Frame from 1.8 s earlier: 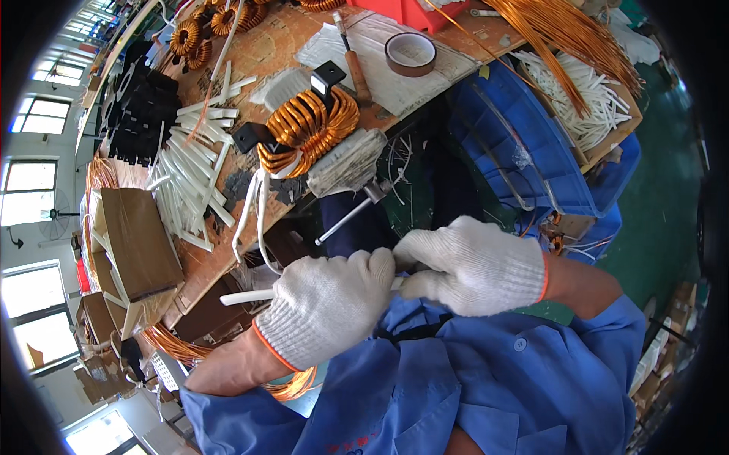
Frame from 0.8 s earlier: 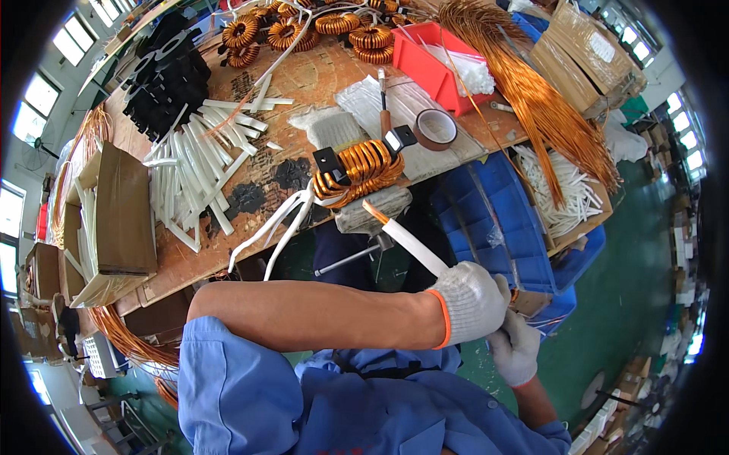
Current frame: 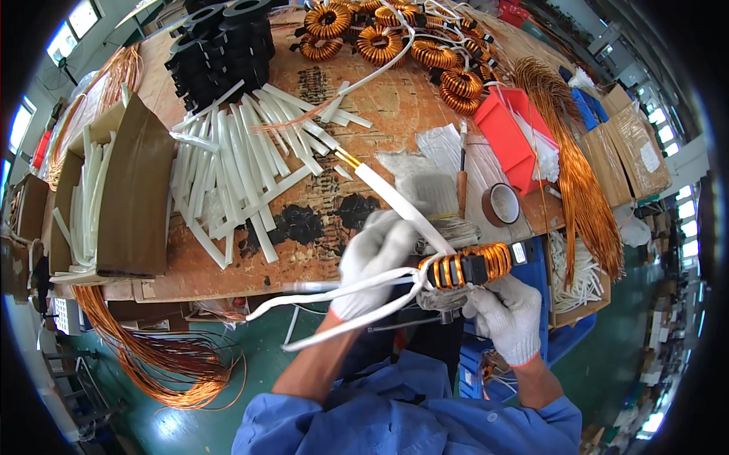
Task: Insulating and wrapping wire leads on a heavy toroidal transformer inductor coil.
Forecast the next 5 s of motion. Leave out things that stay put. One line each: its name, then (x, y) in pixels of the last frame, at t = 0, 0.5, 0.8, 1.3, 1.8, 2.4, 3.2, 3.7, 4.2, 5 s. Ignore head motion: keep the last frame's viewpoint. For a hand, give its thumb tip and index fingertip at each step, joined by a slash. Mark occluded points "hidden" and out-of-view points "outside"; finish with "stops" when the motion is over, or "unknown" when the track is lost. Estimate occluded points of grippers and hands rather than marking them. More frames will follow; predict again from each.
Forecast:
copper-wound toroidal coil: (467, 267) (467, 267) (467, 267) (467, 267) (460, 253) (482, 264) (466, 258) (470, 264) stops
wide white insulating sleeve: (403, 208) (376, 224) (380, 275) (406, 375) (353, 228) (379, 242) hidden hidden hidden hidden
wooden-handled hook tool: (462, 171) (462, 171) (462, 171) (462, 171) (462, 171) (462, 171) (522, 251) (459, 294) (485, 415) (454, 297)
left hand: (415, 231)/(415, 218) (403, 234)/(411, 229) (368, 279)/(380, 264) (419, 309)/(419, 278) (387, 248)/(356, 261) (465, 286)/(458, 252) (449, 211)/(448, 211) (464, 127)/(456, 140) (474, 210)/(450, 150) (463, 98)/(457, 135)
right hand: (475, 289)/(470, 290) (475, 304)/(476, 297) (469, 301)/(468, 297) (475, 295)/(468, 274) (426, 410)/(422, 398) (392, 61)/(388, 91) (512, 260)/(507, 247) (466, 302)/(444, 314) (494, 428)/(478, 446) (456, 318)/(430, 326)

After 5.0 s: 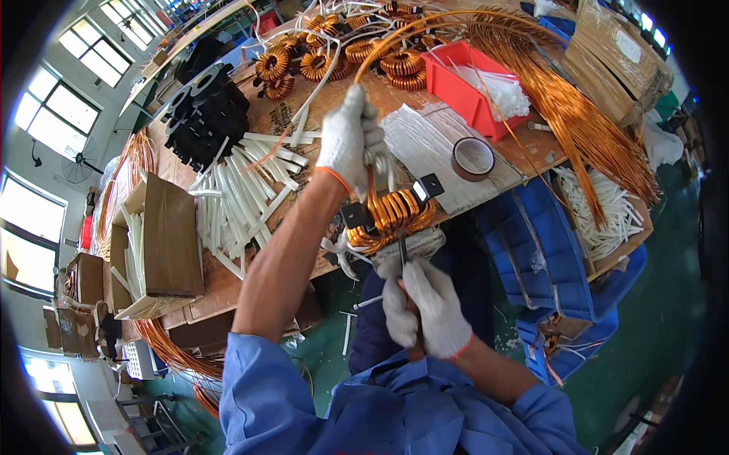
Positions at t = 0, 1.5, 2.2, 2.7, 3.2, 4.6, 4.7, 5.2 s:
copper-wound toroidal coil: (390, 218) (390, 218) (390, 218) (393, 210) (405, 209) (407, 207) (408, 207) (413, 223)
wooden-handled hook tool: (403, 253) (395, 261) (461, 352) (424, 260) (422, 250) (432, 275) (420, 275) (504, 289)
left hand: (356, 81)/(365, 112) (347, 94)/(353, 121) (401, 179)/(353, 128) (385, 228)/(380, 177) (400, 234)/(403, 160) (403, 224)/(378, 196) (402, 221)/(377, 202) (404, 213)/(381, 211)
right hand: (408, 272)/(388, 285) (392, 278)/(370, 292) (452, 384)/(456, 394) (404, 274)/(392, 286) (399, 263)/(386, 279) (409, 287)/(393, 307) (412, 290)/(398, 313) (479, 294)/(481, 327)

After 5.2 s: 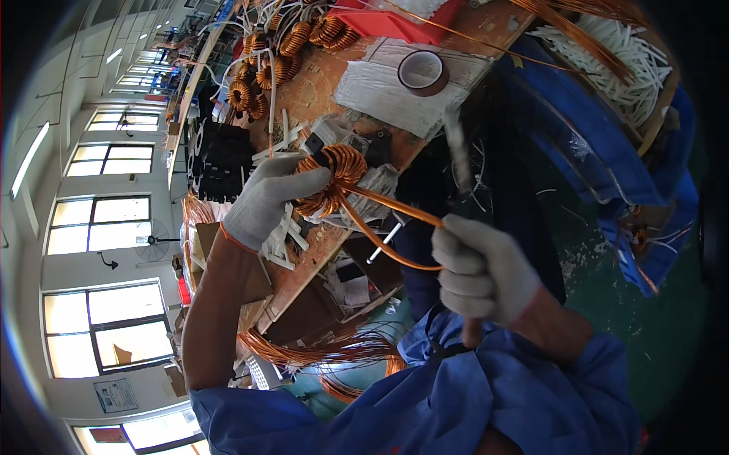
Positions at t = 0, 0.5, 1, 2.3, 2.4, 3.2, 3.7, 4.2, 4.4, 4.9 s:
copper-wound toroidal coil: (330, 179) (326, 178) (326, 178) (326, 178) (326, 178) (328, 177) (317, 200) (317, 200) (317, 200) (325, 189)
wooden-handled hook tool: (465, 205) (483, 231) (538, 202) (377, 177) (390, 164) (402, 138) (505, 99) (429, 284) (356, 263) (458, 285)
left hand: (327, 172)/(332, 174) (420, 262)/(426, 207) (435, 194)/(405, 168) (421, 280)/(445, 251) (409, 258)/(434, 211) (335, 204)/(331, 176) (443, 107)/(429, 117) (327, 70)/(323, 95) (282, 95)/(287, 119) (307, 116)/(311, 140)
right hand: (448, 218)/(453, 257) (477, 245)/(471, 278) (537, 203)/(517, 241) (367, 189)/(377, 212) (372, 183)/(378, 207) (376, 130)/(364, 163) (485, 82)/(448, 99) (441, 276)/(435, 271) (367, 244)/(359, 265) (459, 299)/(457, 305)

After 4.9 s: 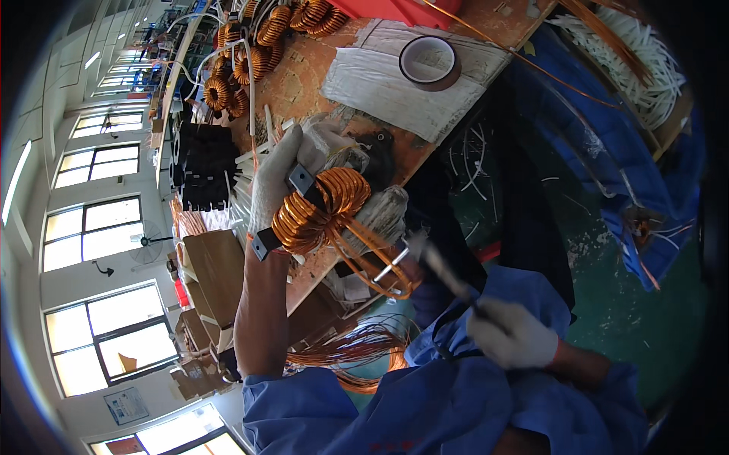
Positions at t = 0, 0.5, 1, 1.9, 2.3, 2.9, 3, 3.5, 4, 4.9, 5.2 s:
wooden-handled hook tool: (467, 298) (315, 47) stops
thin white insulating sleeve: hidden hidden hidden hidden (686, 202) (694, 289) (694, 285) (692, 280) stops
left hand: (292, 123)/(299, 154) (297, 117)/(311, 138) (463, 314)/(484, 286) (528, 331)/(530, 326) (574, 285)/(580, 279) (576, 283)/(588, 274) (577, 284)/(589, 276) (577, 285)/(586, 275) (582, 281)/(588, 272) (623, 295)/(616, 288) (621, 295)/(613, 288)
right hand: (473, 327)/(469, 331) (393, 266)/(401, 224) (503, 319)/(512, 316) (632, 98)/(626, 89) unknown

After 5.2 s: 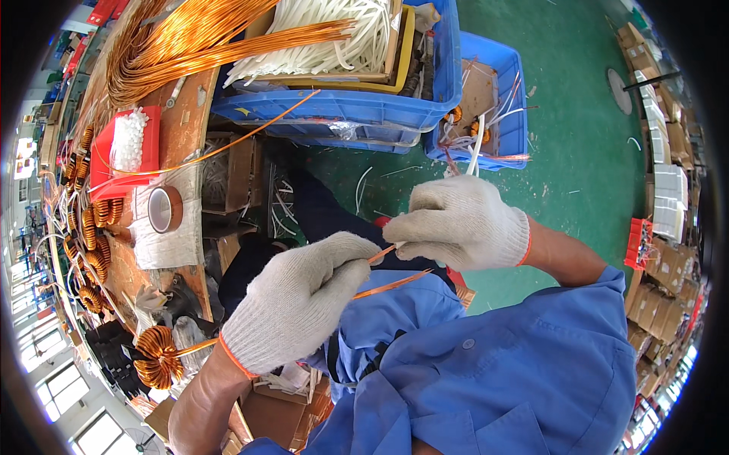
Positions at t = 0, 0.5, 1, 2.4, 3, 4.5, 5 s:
thin white insulating sleeve: (476, 150) (453, 158) (440, 172) (371, 228) (419, 193) (416, 180) (360, 228)
thin white insulating sleeve: hidden hidden hidden (471, 168) (451, 237) (392, 253) (463, 195)
left hand: (359, 269)/(366, 261) (360, 272)/(359, 269) (333, 288)/(333, 286) (296, 281)/(296, 295) (375, 263)/(362, 278) (379, 259)/(363, 273) (271, 307)/(272, 313)
right hand: (407, 260)/(395, 238) (389, 275)/(379, 253) (376, 285)/(362, 263) (393, 273)/(385, 253) (431, 254)/(424, 234) (400, 265)/(393, 246) (365, 278)/(352, 253)

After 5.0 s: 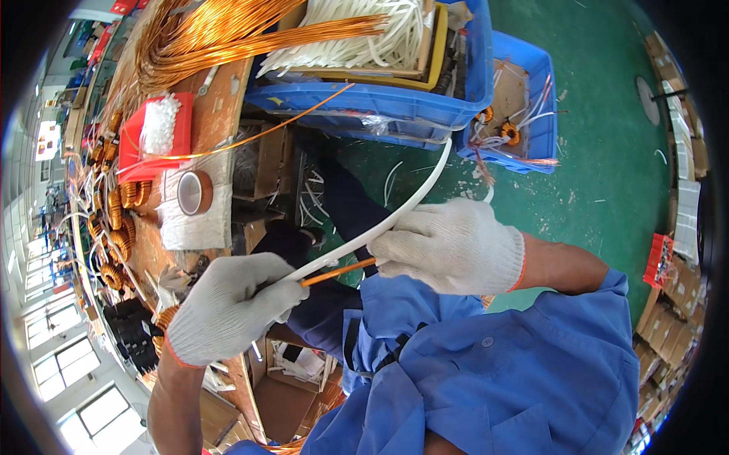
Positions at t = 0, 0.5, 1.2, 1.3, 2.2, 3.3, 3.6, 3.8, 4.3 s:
copper-wound toroidal coil: (166, 322) (166, 322) (183, 340) (186, 340) (184, 345) (172, 321) (169, 345) (179, 419) (166, 337)
thin white insulating sleeve: (390, 221) (381, 225) (356, 301) (314, 303) (219, 312) (192, 248) (183, 255) (199, 295) (180, 207)
thin white insulating sleeve: (490, 196) (334, 273) (360, 305) (317, 308) (221, 316) (199, 251) (189, 258) (204, 297) (188, 210)
metal vise handle: hidden hidden (253, 345) (253, 345) (253, 345) (275, 287) (218, 318) stops
left hand: (297, 292)/(297, 298) (292, 291)/(291, 295) (182, 309)/(183, 319) (182, 308)/(182, 316) (182, 309)/(181, 315) (191, 311)/(156, 294) (177, 333)/(138, 302) (190, 404)/(168, 334) (188, 343)/(166, 329)
right hand: (391, 270)/(380, 245) (355, 282)/(344, 270) (368, 307)/(363, 305) (319, 311)/(320, 312) (213, 325)/(214, 319) (278, 278)/(271, 259) (237, 394)/(207, 389) (188, 369)/(156, 361) (197, 308)/(173, 289)

